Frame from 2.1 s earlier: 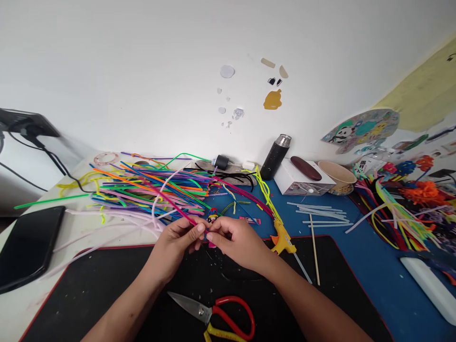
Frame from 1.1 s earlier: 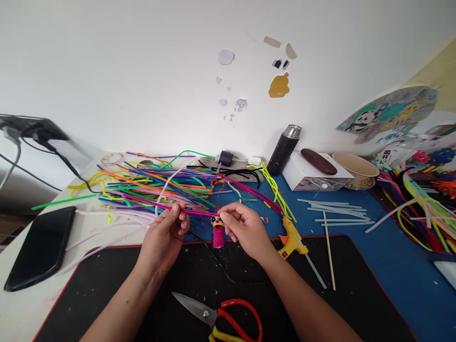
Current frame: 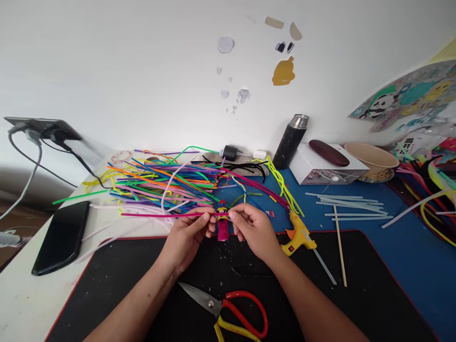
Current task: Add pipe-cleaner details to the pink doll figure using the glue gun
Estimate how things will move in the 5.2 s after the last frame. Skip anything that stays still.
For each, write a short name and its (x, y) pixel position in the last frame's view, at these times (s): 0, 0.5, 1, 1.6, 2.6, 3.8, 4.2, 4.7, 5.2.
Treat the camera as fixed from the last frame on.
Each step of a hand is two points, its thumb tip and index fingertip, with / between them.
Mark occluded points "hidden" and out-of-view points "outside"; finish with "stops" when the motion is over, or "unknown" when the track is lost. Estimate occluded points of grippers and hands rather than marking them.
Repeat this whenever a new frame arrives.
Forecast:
magenta pipe cleaner: (178, 216) (179, 211) (188, 206) (191, 204) (206, 209) (218, 220) (220, 222) (219, 229) (218, 223)
left hand: (212, 214)/(213, 211) (212, 215)/(214, 211) (197, 205)/(202, 204) (184, 198)/(191, 199) (200, 203)/(199, 213) (211, 213)/(213, 221) (214, 215)/(214, 226) (216, 217)/(219, 220) (222, 225)/(225, 228)
right hand: (230, 211)/(230, 218) (227, 215)/(228, 222) (234, 208)/(235, 218) (229, 214)/(230, 220) (244, 204)/(240, 205) (227, 216)/(221, 217) (227, 216)/(222, 221) (220, 224)/(224, 236) (212, 239)/(216, 248)

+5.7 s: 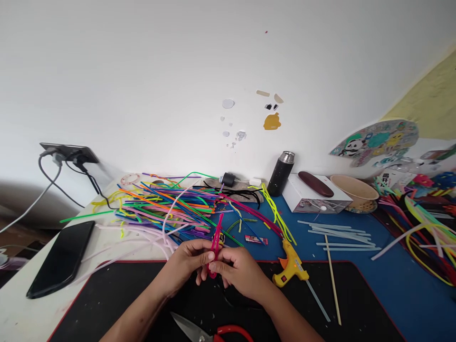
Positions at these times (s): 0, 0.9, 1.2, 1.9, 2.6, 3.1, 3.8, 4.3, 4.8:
magenta pipe cleaner: (215, 247) (213, 251) (218, 259) (220, 261) (229, 253) (231, 249) (233, 237) stops
left hand: (218, 252)/(220, 254) (217, 254)/(213, 261) (222, 264)/(217, 273) (224, 267)/(222, 272) (229, 274)/(224, 272) (231, 274)/(220, 278) (221, 248)/(215, 256) (212, 245)/(211, 248) (215, 245)/(210, 248)
right hand: (209, 265)/(213, 276) (218, 246)/(217, 253) (221, 242)/(217, 248) (223, 237)/(218, 247) (233, 229)/(233, 243) (237, 228)/(235, 240) (246, 221)/(241, 231) stops

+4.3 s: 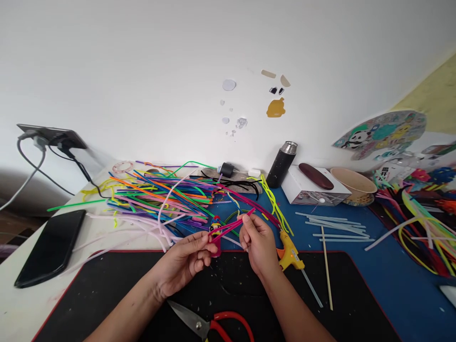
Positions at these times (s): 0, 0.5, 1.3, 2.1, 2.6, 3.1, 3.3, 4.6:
magenta pipe cleaner: (229, 227) (229, 228) (232, 229) (231, 229) (231, 231) (219, 253) (216, 255) (206, 232)
left hand: (210, 236)/(208, 239) (213, 236)/(208, 239) (218, 242)/(214, 243) (216, 241)/(212, 241) (218, 244)/(216, 242) (217, 243)/(222, 253) (219, 246)/(221, 258) (205, 229)/(203, 233)
right hand: (244, 213)/(239, 222) (244, 215)/(237, 223) (244, 214)/(238, 222) (244, 214)/(237, 222) (244, 214)/(237, 222) (227, 226)/(225, 238) (223, 230)/(221, 242) (219, 235)/(219, 249)

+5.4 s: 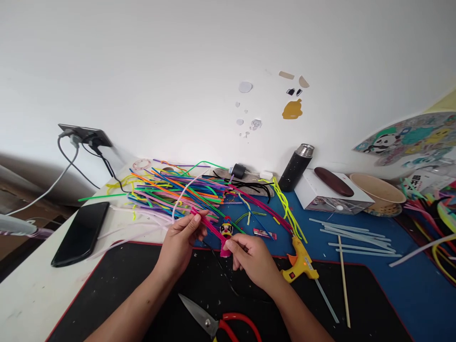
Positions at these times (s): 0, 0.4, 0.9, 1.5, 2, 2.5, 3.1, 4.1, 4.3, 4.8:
magenta pipe cleaner: (214, 230) (215, 231) (223, 244) (228, 252) (228, 252) (226, 251) (218, 238) stops
left hand: (203, 216)/(208, 213) (202, 215)/(208, 214) (220, 229)/(224, 232) (220, 230)/(225, 233) (225, 235)/(227, 235) (221, 231)/(221, 235) (210, 220)/(210, 225) (215, 224)/(215, 221) (210, 221)/(212, 218) (205, 217)/(209, 218)
right hand: (226, 239)/(227, 256) (226, 239)/(228, 256) (222, 243)/(219, 242) (223, 244)/(222, 254) (224, 242)/(221, 250) (221, 244)/(220, 249) (225, 242)/(219, 241) (224, 243)/(221, 254) (223, 245)/(222, 257) (223, 245)/(220, 252)

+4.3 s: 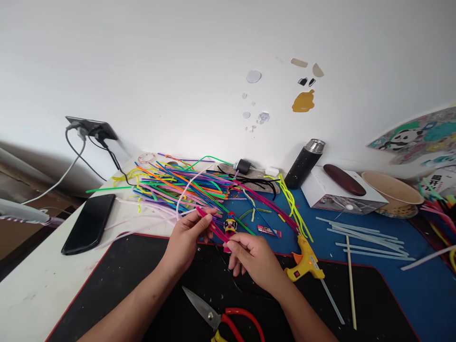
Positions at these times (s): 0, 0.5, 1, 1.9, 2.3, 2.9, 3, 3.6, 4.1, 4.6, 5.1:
magenta pipe cleaner: (219, 233) (219, 232) (219, 230) (210, 220) (212, 220) (215, 224) (216, 224) (219, 227) (221, 225) stops
left hand: (214, 216)/(216, 213) (209, 212)/(213, 213) (209, 213)/(212, 214) (215, 216)/(216, 219) (214, 216)/(216, 218) (217, 219)/(218, 224) (217, 218)/(218, 223) (222, 222)/(223, 224) (214, 217)/(217, 217) (213, 216)/(213, 216) (216, 219)/(214, 223)
right hand: (226, 241)/(226, 253) (227, 241)/(224, 247) (228, 239)/(225, 251) (238, 228)/(230, 237) (236, 230)/(231, 239) (233, 236)/(235, 248) (233, 236)/(235, 248) (231, 238)/(226, 231) (234, 234)/(229, 239) (236, 231)/(231, 236) (240, 230)/(234, 234)

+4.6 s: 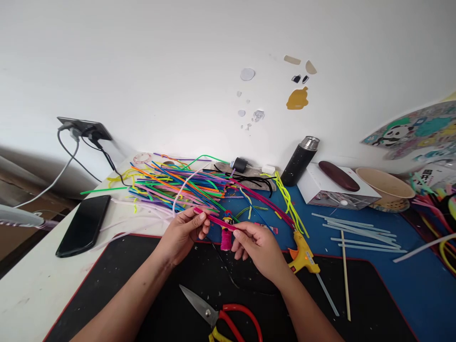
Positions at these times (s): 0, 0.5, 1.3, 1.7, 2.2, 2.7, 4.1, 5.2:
magenta pipe cleaner: (217, 221) (218, 223) (222, 226) (220, 223) (222, 228) (226, 233) (226, 253) (225, 256)
left hand: (209, 215)/(209, 214) (212, 217)/(210, 221) (215, 221)/(210, 228) (213, 217)/(213, 218) (219, 222)/(218, 226) (226, 229)/(221, 236) (231, 252)/(230, 271) (229, 238)/(227, 238)
right hand: (233, 229)/(228, 234) (236, 228)/(231, 232) (237, 228)/(232, 232) (236, 229)/(231, 233) (233, 232)/(229, 236) (234, 228)/(234, 234) (221, 242)/(223, 250) (222, 242)/(224, 253)

